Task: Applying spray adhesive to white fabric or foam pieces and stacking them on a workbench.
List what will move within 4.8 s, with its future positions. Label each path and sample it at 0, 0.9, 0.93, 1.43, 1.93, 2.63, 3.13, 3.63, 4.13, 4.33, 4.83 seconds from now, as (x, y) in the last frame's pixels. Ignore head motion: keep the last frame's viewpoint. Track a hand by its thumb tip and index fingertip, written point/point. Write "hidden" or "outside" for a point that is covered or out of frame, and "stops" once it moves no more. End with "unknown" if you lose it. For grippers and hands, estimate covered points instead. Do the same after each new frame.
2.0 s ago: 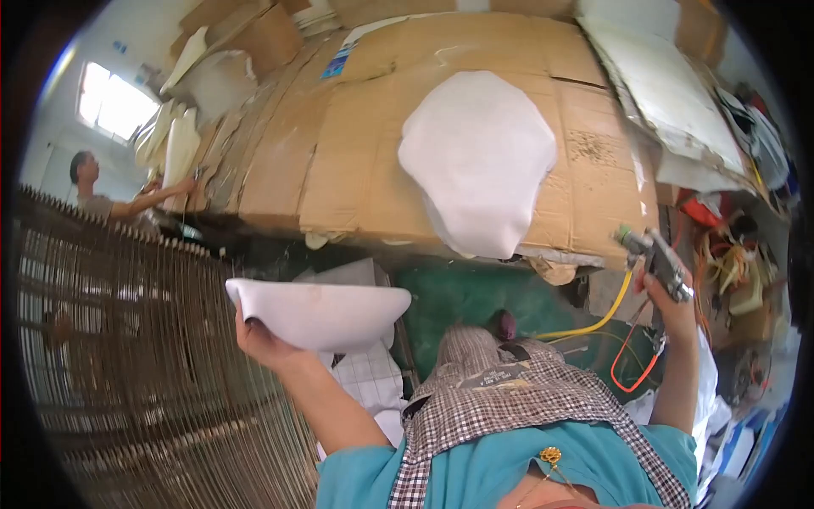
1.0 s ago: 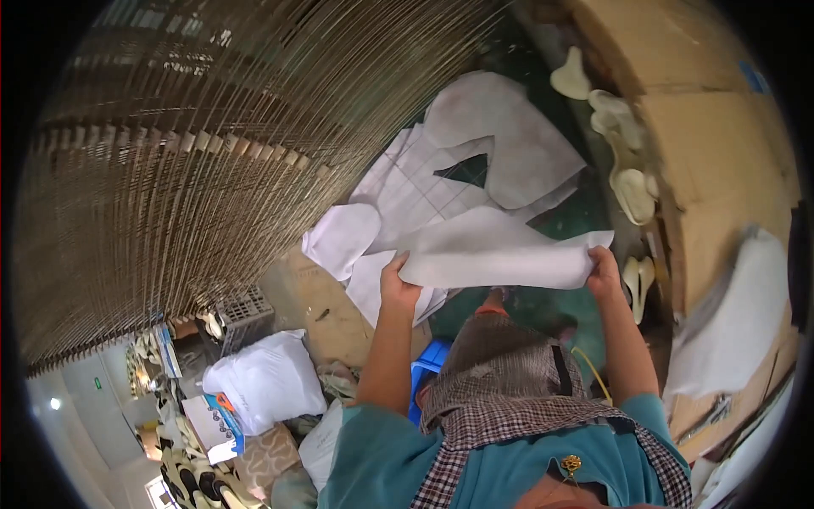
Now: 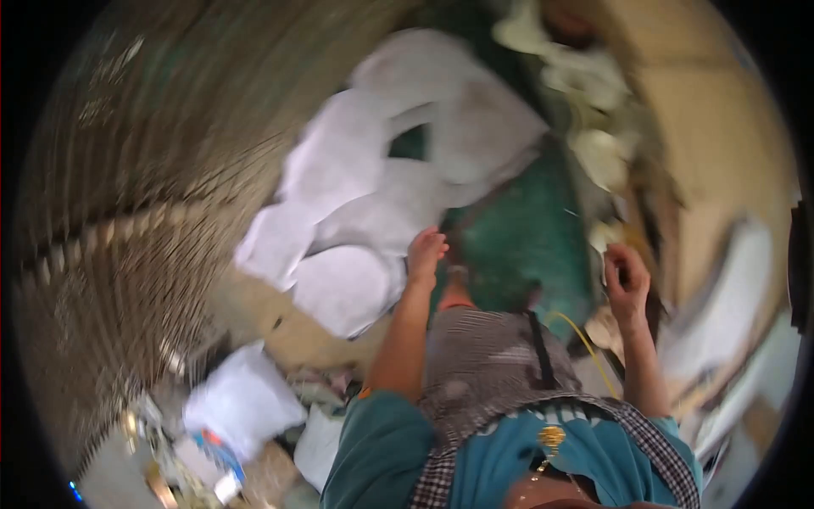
metal spray gun: (705, 370) (705, 370) (705, 370) hidden hidden hidden hidden hidden hidden (707, 360) (706, 422)
white fabric piece: (725, 305) (738, 302) (739, 303) (676, 283) (637, 283) (389, 215) (395, 207) stops
wire grid rack: hidden hidden hidden hidden hidden hidden hidden (247, 229) (474, 220) stops
left hand: (440, 238)/(435, 229) (679, 327)/(682, 315) (680, 327)/(682, 314) (633, 313)/(635, 295) (564, 330)/(572, 297) (363, 278)/(362, 259) (347, 274)/(344, 273) (238, 262)/(237, 249) (484, 314)/(478, 306) (494, 292)/(489, 278) (682, 326)/(700, 311)
right hand: (609, 261)/(608, 248) (700, 297)/(697, 302) (703, 297)/(699, 302) (729, 273)/(736, 271) (714, 258)/(713, 260) (443, 160)/(442, 160) (479, 197)/(481, 190) (545, 272)/(544, 266) (703, 351)/(714, 343) (691, 364)/(705, 363) (693, 418)/(707, 408)

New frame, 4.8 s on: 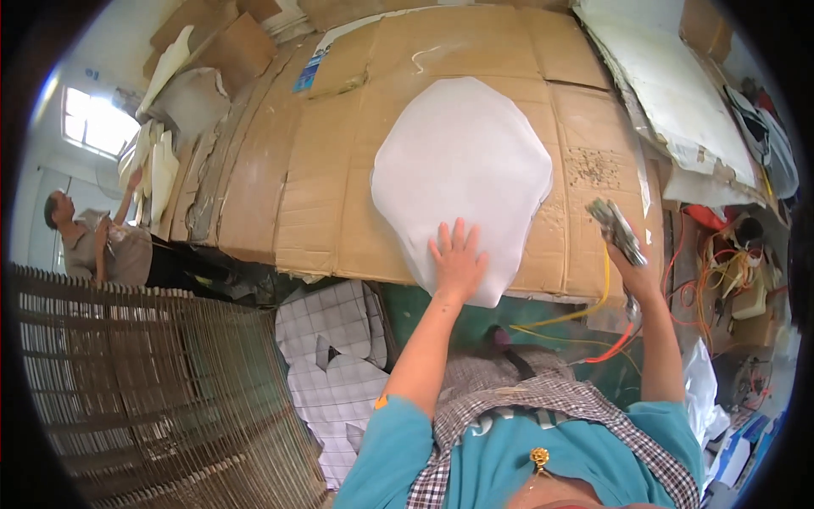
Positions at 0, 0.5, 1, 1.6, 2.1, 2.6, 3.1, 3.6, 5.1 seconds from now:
metal spray gun: (617, 230) (671, 371) (685, 382) (692, 394) (716, 352) (705, 346) (699, 333) (693, 329) (673, 399)
white fabric piece: (462, 182) (462, 182) (462, 182) (462, 184) (464, 183) (465, 184) (465, 185) (464, 185) (291, 401)
left hand: (483, 254)/(473, 227) (406, 285)/(388, 269) (380, 334)/(371, 326) (436, 266)/(424, 256) (443, 262)/(430, 262) (442, 261)/(439, 263) (460, 271)/(457, 269) (467, 272)/(461, 267) (222, 397)/(215, 367)
right hand: (612, 249)/(614, 215) (642, 368)/(656, 315) (660, 366)/(678, 318) (664, 383)/(679, 332) (685, 354)/(698, 306) (678, 350)/(688, 301) (675, 342)/(682, 297) (670, 347)/(674, 307) (663, 416)/(677, 360)

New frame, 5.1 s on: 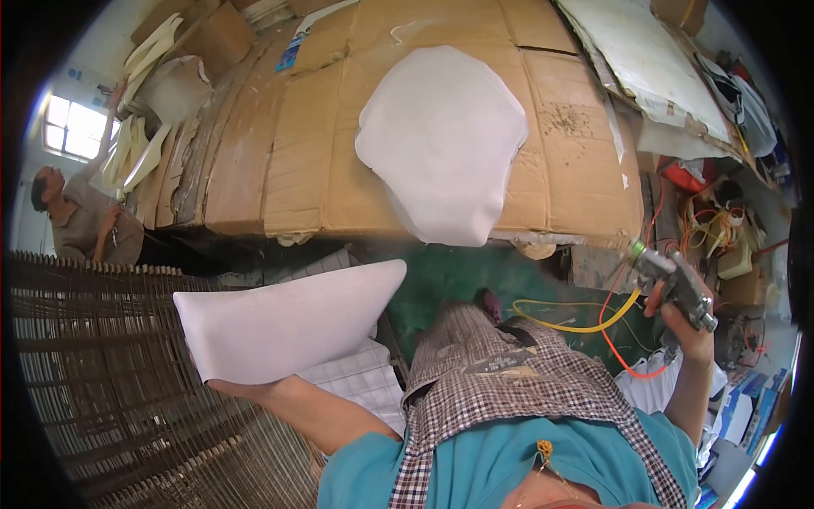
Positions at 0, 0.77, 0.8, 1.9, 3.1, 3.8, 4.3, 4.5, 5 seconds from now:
metal spray gun: (674, 282) (676, 254) (675, 261) (630, 164) hidden (540, 154) stops
white fabric piece: (286, 324) (296, 309) (293, 310) (302, 333) (306, 326) (278, 312) stops
white fabric piece: (443, 143) (443, 143) (443, 143) (443, 143) (443, 143) (443, 143) (437, 148) (438, 154) (404, 208)
left hand: (213, 339)/(206, 312) (225, 337)/(213, 313) (224, 338)/(211, 312) (216, 360)/(218, 331) (276, 400)/(274, 395) (341, 306)/(340, 302) (438, 241)/(433, 242) (417, 250)/(415, 251) (381, 308)/(379, 296)
right hand: (668, 310)/(668, 259) (661, 280)/(660, 240) (663, 288)/(662, 242) (620, 175)/(617, 180) (285, 280)/(282, 275) (388, 221)/(385, 214) (428, 193)/(432, 187) (478, 116)/(482, 112) (439, 115)/(437, 117)

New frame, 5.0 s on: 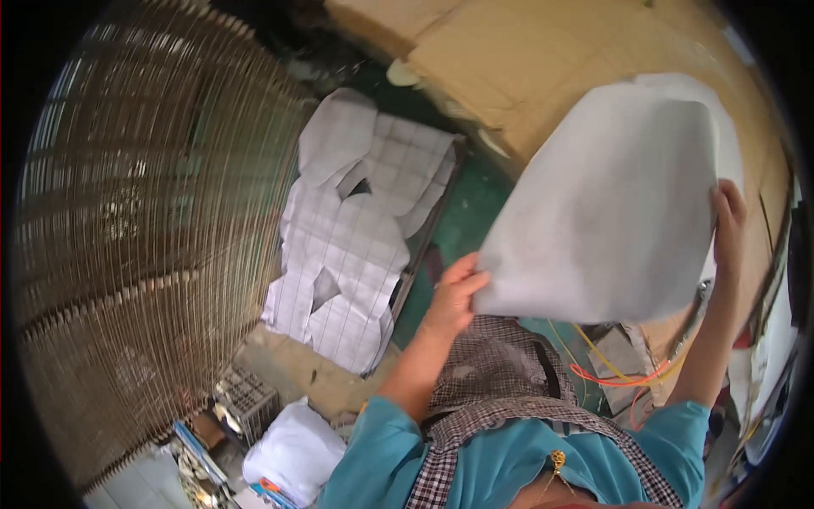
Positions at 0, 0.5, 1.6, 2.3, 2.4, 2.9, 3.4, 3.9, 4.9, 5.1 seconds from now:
metal spray gun: (701, 295) (701, 295) (701, 295) (703, 445) (700, 468) outside outside outside outside (681, 508)
white fabric piece: (604, 210) (370, 216) (418, 173) stops
left hand: (486, 275)/(492, 257) (339, 295)/(340, 284) (505, 239)/(510, 213) (641, 267)/(657, 235) (634, 271)/(648, 238) (444, 263)/(435, 246) (499, 260)/(495, 243) (549, 249)/(546, 233) (567, 229)/(565, 226) (575, 232)/(569, 220)
right hand: (714, 193)/(709, 189) (407, 154)/(410, 154) (688, 317)/(708, 307) (676, 441)/(705, 416) (677, 462)/(706, 437) (661, 497)/(689, 476) (664, 504)/(694, 480) (670, 500)/(699, 475) outside/(691, 484) (657, 504)/(688, 473)

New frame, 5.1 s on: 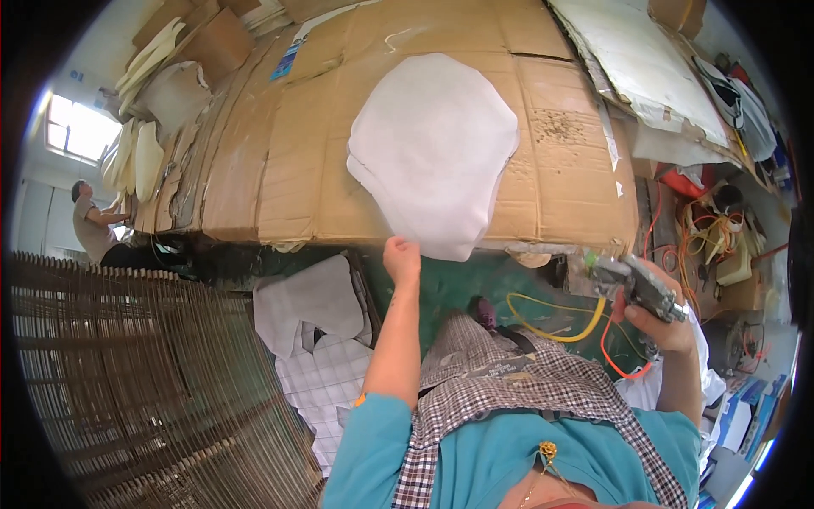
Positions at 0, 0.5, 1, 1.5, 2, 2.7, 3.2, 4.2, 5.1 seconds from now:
metal spray gun: (637, 284) (658, 267) (649, 243) (657, 289) (646, 313) (670, 315) (626, 277) (659, 271) (529, 161)
white fabric piece: (434, 153) (437, 150) (438, 150) (357, 231) (262, 333) (295, 307) (286, 321) (303, 300) (319, 376)
left hand: (412, 242)/(404, 240) (429, 230)/(422, 233) (445, 236)/(439, 231) (242, 279)/(246, 248) (194, 352)/(195, 322) (209, 342)/(209, 313) (213, 341)/(216, 316) (220, 330)/(222, 310) (249, 423)/(245, 407)
right hand: (628, 313)/(624, 259) (650, 292)/(650, 241) (636, 275)/(631, 234) (649, 314)/(648, 261) (635, 340)/(635, 284) (655, 336)/(665, 295) (608, 301)/(611, 264) (650, 290)/(649, 256) (400, 301)/(403, 302)

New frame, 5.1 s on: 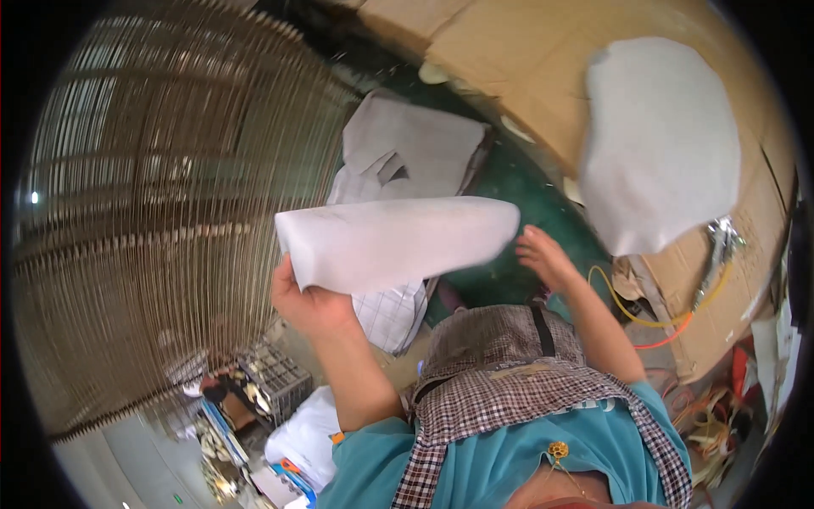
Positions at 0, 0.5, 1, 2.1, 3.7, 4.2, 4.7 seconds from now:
white fabric piece: (394, 239) (386, 269) (322, 290) stops
white fabric piece: (661, 143) (661, 143) hidden (640, 159) (365, 313) stops
left hand: (285, 260)/(292, 234) (310, 305)/(313, 298) (302, 361)/(308, 361) (571, 237)/(564, 211) (335, 375)/(336, 373) (422, 270)/(420, 260) (649, 225)/(658, 196)
right hand: (530, 233)/(523, 231) (423, 220)/(422, 208) (362, 296)/(364, 290) (652, 158)/(660, 149) (417, 309)/(421, 306) (660, 239)/(671, 220) (707, 263)/(726, 250)

